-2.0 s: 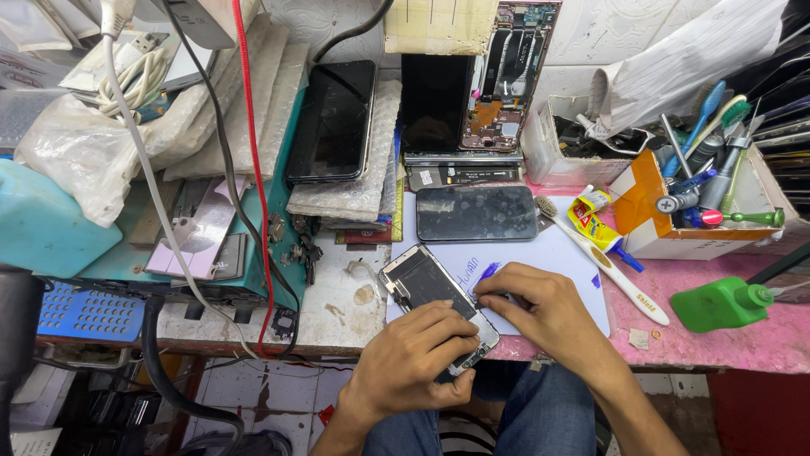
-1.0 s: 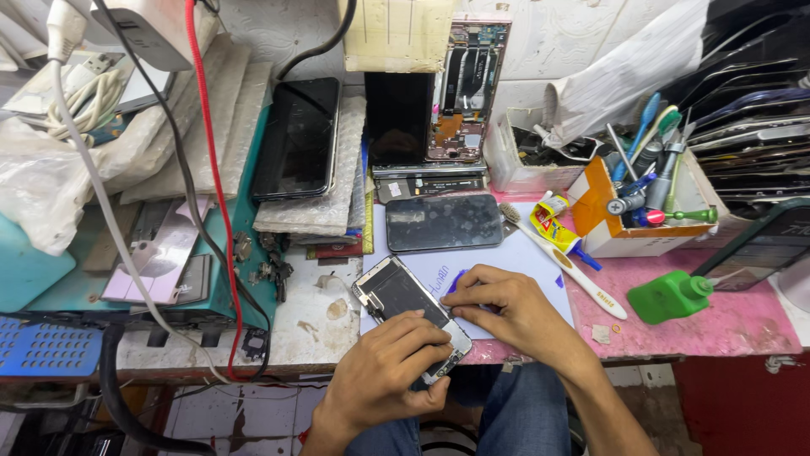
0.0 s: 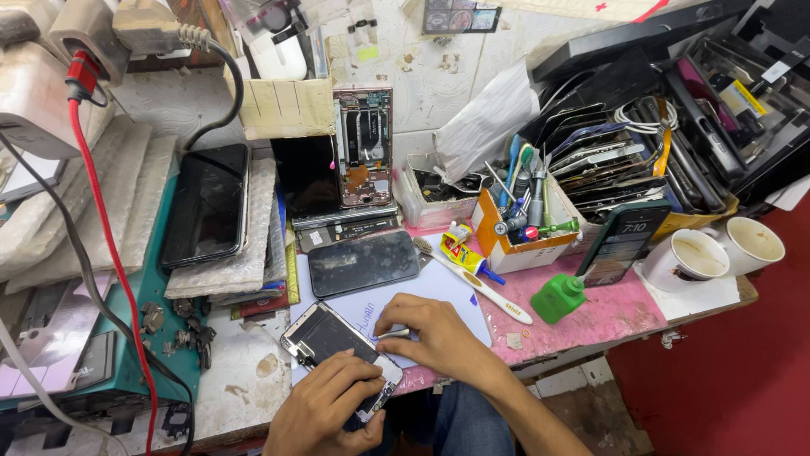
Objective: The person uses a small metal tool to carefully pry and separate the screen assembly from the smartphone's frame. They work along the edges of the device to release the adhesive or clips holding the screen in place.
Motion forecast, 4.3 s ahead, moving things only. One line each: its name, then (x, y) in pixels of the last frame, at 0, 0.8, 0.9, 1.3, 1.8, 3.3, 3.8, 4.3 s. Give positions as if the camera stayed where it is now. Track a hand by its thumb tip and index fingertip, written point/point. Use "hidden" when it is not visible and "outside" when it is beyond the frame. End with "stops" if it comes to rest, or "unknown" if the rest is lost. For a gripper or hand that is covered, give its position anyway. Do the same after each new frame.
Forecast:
small metal blade: (382, 337) (382, 345) (381, 347) (390, 356) (386, 354) (393, 364) (390, 354) (394, 365)
right hand: (382, 350)/(382, 336) (386, 346)/(381, 337) (388, 351)/(383, 341) (395, 355)/(388, 350) (394, 357)/(385, 351) (400, 366)/(393, 359) (399, 358)/(394, 351) (399, 370)/(395, 362)

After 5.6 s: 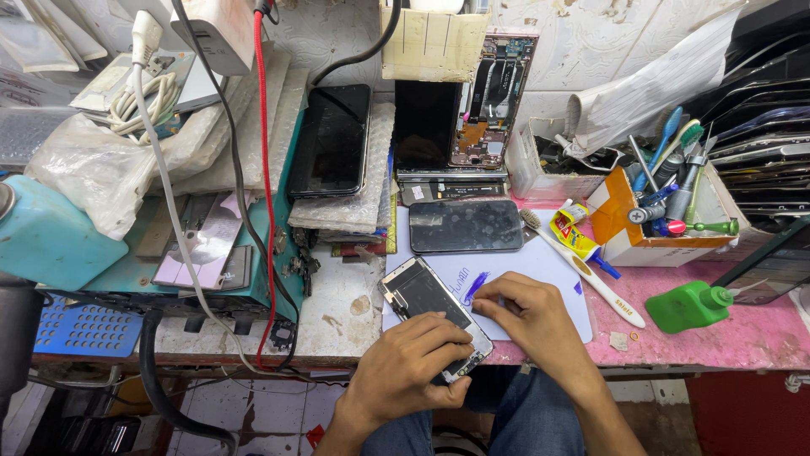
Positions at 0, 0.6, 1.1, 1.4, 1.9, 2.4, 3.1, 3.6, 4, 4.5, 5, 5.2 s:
small metal blade: (473, 310) (484, 315) (518, 297) (508, 297) (499, 295) (499, 286) (501, 298) (499, 298) (501, 297) (494, 303) (497, 304) (500, 299)
left hand: (468, 381)/(466, 354) (472, 362)/(464, 336) (480, 373)/(468, 331) (506, 367)/(483, 324) (504, 353)/(482, 322) (503, 351)/(481, 319) (500, 344)/(479, 315) (501, 344)/(477, 314) (500, 345)/(478, 315) (500, 345)/(476, 314) (499, 345)/(476, 314) (503, 352)/(476, 315)
right hand: (483, 308)/(481, 299) (489, 311)/(492, 305) (523, 306)/(519, 281) (515, 304)/(512, 291) (506, 298)/(506, 291) (505, 291)/(508, 285) (507, 299)/(505, 292) (506, 298)/(504, 290) (507, 296)/(504, 287) (503, 303)/(504, 294) (503, 304)/(503, 297) (510, 298)/(510, 292)

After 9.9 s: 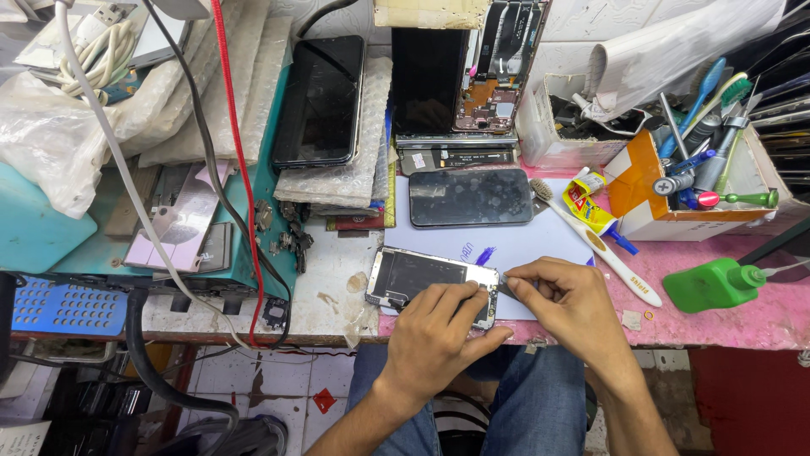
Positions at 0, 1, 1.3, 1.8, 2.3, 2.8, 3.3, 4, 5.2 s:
small metal blade: (505, 286) (503, 293) (502, 300) (501, 302) (500, 303) (503, 304) (505, 295) (508, 288) (503, 293)
right hand: (513, 286)/(507, 274) (511, 294)/(507, 287) (512, 301)/(505, 292) (510, 303)/(503, 296) (509, 303)/(502, 294) (511, 303)/(504, 298) (515, 295)/(509, 286) (516, 286)/(511, 276) (513, 292)/(509, 282)

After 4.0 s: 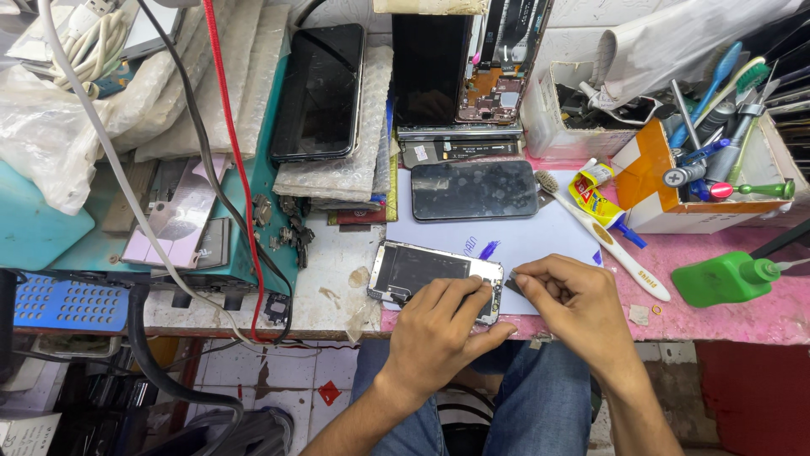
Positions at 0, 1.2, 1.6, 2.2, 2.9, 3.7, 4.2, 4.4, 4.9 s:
right hand: (520, 282)/(516, 272) (517, 288)/(513, 277) (518, 280)/(517, 270) (515, 281)/(517, 272) (514, 275)/(519, 268) (527, 270)/(531, 265) (515, 298)/(503, 276) (522, 306)/(503, 280) (516, 302)/(506, 279)

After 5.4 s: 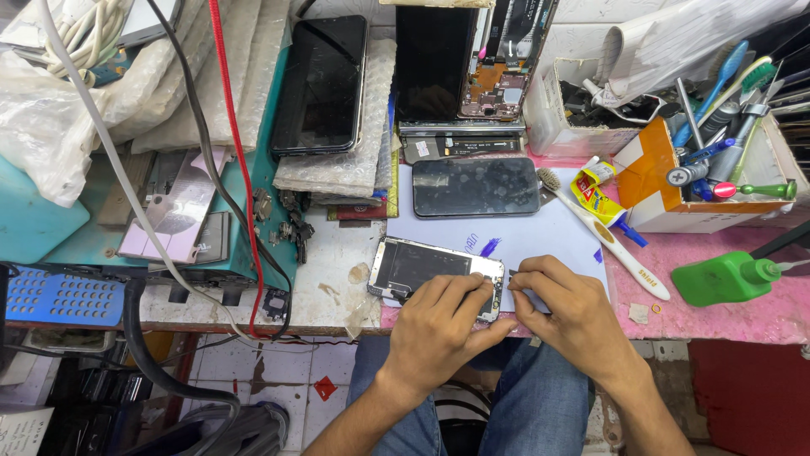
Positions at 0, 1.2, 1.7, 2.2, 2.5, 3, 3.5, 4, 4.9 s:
small metal blade: (514, 274) (522, 264) (501, 274) (508, 267) (510, 266) (510, 277) (527, 282) (564, 275) (521, 272)
left hand: (510, 324)/(488, 287) (510, 325)/(490, 287) (505, 317)/(486, 281) (506, 317)/(487, 281) (506, 316)/(487, 282) (508, 317)/(488, 280) (508, 317)/(488, 282) (507, 317)/(488, 284) (504, 305)/(486, 272)
right hand: (514, 298)/(515, 283) (526, 290)/(522, 273) (521, 307)/(504, 275) (515, 302)/(508, 273) (512, 293)/(513, 276) (516, 298)/(519, 288) (537, 299)/(536, 296) (584, 285)/(572, 286) (529, 283)/(523, 255)

